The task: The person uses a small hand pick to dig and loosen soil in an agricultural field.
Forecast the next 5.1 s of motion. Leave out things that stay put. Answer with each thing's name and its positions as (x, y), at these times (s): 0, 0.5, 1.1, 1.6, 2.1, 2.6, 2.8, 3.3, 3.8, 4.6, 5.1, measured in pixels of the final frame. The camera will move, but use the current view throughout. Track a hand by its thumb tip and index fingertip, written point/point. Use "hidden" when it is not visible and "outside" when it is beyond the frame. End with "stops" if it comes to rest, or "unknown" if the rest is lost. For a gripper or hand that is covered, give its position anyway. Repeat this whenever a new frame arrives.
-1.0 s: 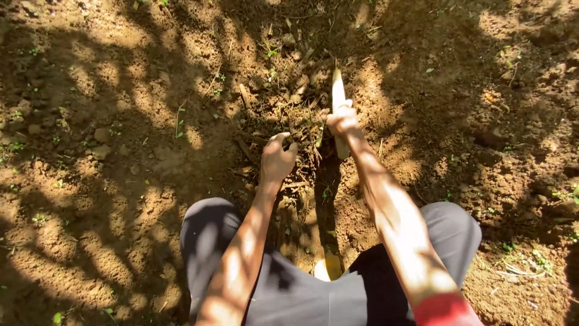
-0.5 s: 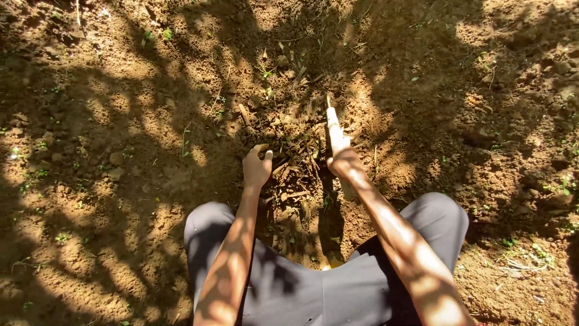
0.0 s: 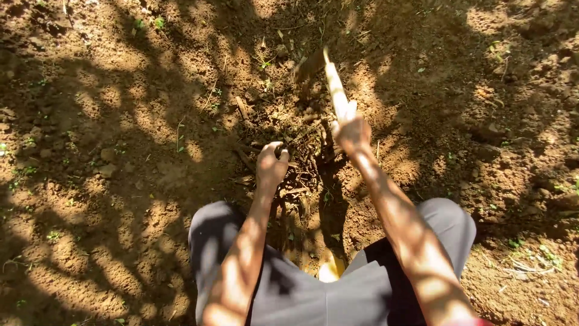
small hand pick with wooden handle: (339, 100) (337, 105) (337, 116) (327, 144) (297, 61) (309, 123) (317, 147) (353, 112) (348, 162) (356, 139) (345, 140)
pile of dry twigs and plant debris: (295, 165) (295, 165) (295, 165) (295, 155) (281, 150) (287, 137) (287, 132) (306, 144) (320, 147) (309, 149) (297, 163)
left hand: (286, 153)/(282, 145) (305, 140)/(316, 134) (304, 107)/(295, 103) (289, 133)/(286, 123) (293, 135)/(286, 127) (276, 116)/(272, 106) (275, 115)/(271, 109) (300, 142)/(290, 142) (310, 123)/(310, 131) (306, 169)/(299, 161) (290, 176)/(301, 164)
right hand: (349, 117)/(355, 103) (332, 126)/(339, 116) (330, 133)/(339, 129) (325, 161)/(334, 154) (288, 80)/(297, 81) (317, 119)/(326, 120) (319, 167)/(327, 153) (358, 144)/(359, 137) (338, 184)/(343, 184) (354, 144)/(362, 140) (347, 146)/(343, 143)

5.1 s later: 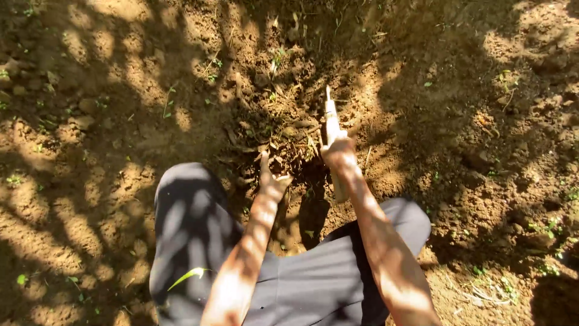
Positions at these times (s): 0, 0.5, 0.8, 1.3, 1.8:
small hand pick with wooden handle: (334, 134) (335, 137) (343, 124) (341, 170) (335, 175)
left hand: (267, 158)/(283, 149) (294, 156)/(292, 157) (304, 156)/(308, 171) (289, 138)/(292, 152) (291, 146)/(291, 137)
right hand: (335, 140)/(331, 137) (328, 157)/(334, 150) (340, 146)/(342, 146) (331, 180)/(345, 166) (333, 187)/(335, 191)

